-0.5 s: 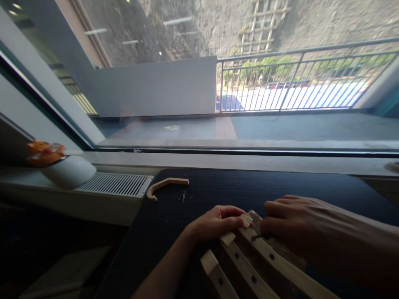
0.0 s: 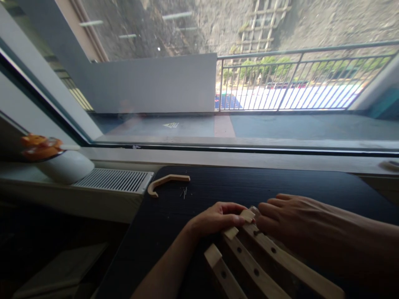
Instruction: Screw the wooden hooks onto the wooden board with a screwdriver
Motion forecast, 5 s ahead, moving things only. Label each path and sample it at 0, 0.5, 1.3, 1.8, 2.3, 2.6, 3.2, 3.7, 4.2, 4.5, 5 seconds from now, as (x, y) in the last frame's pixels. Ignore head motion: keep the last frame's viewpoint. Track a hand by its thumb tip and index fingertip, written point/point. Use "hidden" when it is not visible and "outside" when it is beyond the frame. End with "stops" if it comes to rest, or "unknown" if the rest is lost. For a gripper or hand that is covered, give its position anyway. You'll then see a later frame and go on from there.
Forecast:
wooden board with three hooks: (262, 262) (265, 278) (286, 296) stops
black-handled screwdriver: hidden (261, 240) (275, 242) (271, 247) (272, 239) (271, 235) (271, 238) (271, 243) (266, 243) stops
left hand: (246, 223)/(252, 214) (253, 252)/(262, 226) (259, 265)/(256, 218) (258, 262)/(259, 232) (258, 258)/(263, 230) stops

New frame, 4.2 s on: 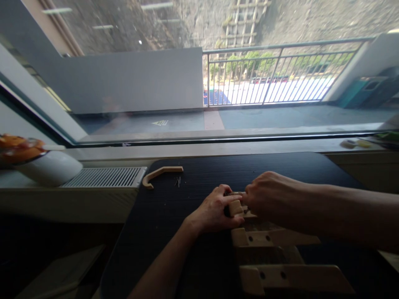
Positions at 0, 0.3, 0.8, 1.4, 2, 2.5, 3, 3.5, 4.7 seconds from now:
right hand: (260, 205)/(262, 211) (253, 199)/(255, 196) (262, 202)/(259, 206) (266, 203)/(261, 208) (264, 204)/(257, 204) (255, 194)/(261, 198) (260, 206)/(257, 213) (262, 204)/(257, 201) (253, 199)/(256, 204)

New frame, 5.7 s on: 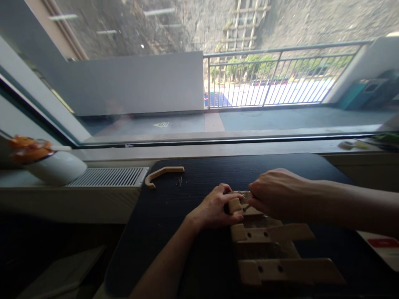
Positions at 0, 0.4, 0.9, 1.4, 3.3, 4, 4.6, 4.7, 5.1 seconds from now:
wooden board with three hooks: (264, 242) (263, 242) (264, 243) (260, 229) (264, 243) stops
black-handled screwdriver: (249, 205) (246, 208) (265, 205) (294, 197) (256, 205) (248, 205) (246, 207) (247, 206) (250, 202)
left hand: (242, 220)/(244, 198) (242, 221)/(243, 205) (242, 220)/(244, 198) (247, 231)/(244, 193) (245, 225)/(244, 195) stops
right hand: (250, 197)/(262, 204) (260, 205)/(253, 209) (266, 194)/(280, 204) (281, 206)/(273, 193) (264, 201)/(257, 208) (256, 199)/(255, 200) (255, 199)/(252, 203) (250, 198)/(252, 199) (265, 201)/(257, 204)

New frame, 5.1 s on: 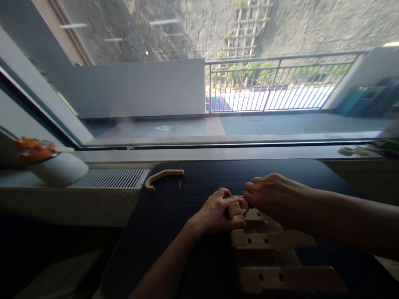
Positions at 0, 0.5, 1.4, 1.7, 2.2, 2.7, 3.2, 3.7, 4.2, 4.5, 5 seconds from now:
black-handled screwdriver: (250, 206) (251, 206) (247, 210) (247, 209) (249, 209) (248, 212) (252, 209) (250, 208) (251, 211) (252, 211) (256, 189)
right hand: (266, 205)/(257, 209) (263, 209)/(249, 205) (263, 207)/(256, 213) (250, 199)/(257, 204) (266, 205)/(265, 214) (262, 213)/(252, 217) (261, 209)/(253, 206) (251, 197)/(258, 201) (265, 208)/(261, 214) (264, 212)/(256, 213) (252, 185)/(263, 189)

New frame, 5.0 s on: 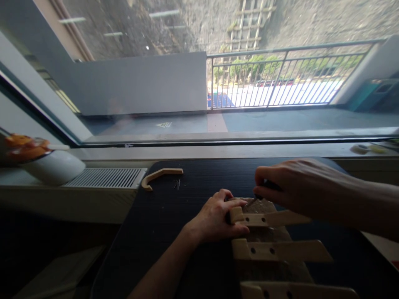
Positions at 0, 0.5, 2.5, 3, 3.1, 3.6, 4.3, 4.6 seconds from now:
wooden board with three hooks: (269, 253) (265, 244) (264, 245) (272, 256) (273, 256) (274, 258) (267, 253) (268, 253)
black-handled screwdriver: (261, 194) (264, 202) hidden (259, 200) (261, 207) (261, 207) (259, 210) (256, 208)
left hand: (249, 235)/(247, 203) (249, 234)/(247, 203) (248, 234)/(247, 204) (252, 217)/(249, 224) unknown
right hand: (257, 189)/(269, 194) (258, 203)/(271, 210) unknown

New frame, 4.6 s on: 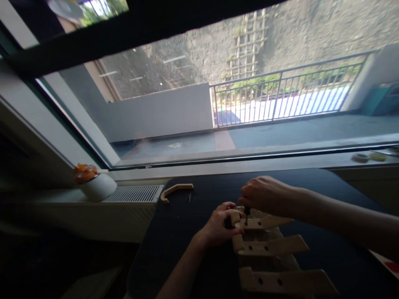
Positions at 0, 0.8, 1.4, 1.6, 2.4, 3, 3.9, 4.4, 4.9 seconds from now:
right hand: (243, 200)/(252, 203) (251, 208)/(253, 211) (252, 208)/(252, 211) (244, 206)/(250, 206) (239, 201)/(247, 203) (244, 204)/(252, 202) (254, 215)/(251, 217) (255, 211)/(251, 208) (240, 201)/(249, 205)

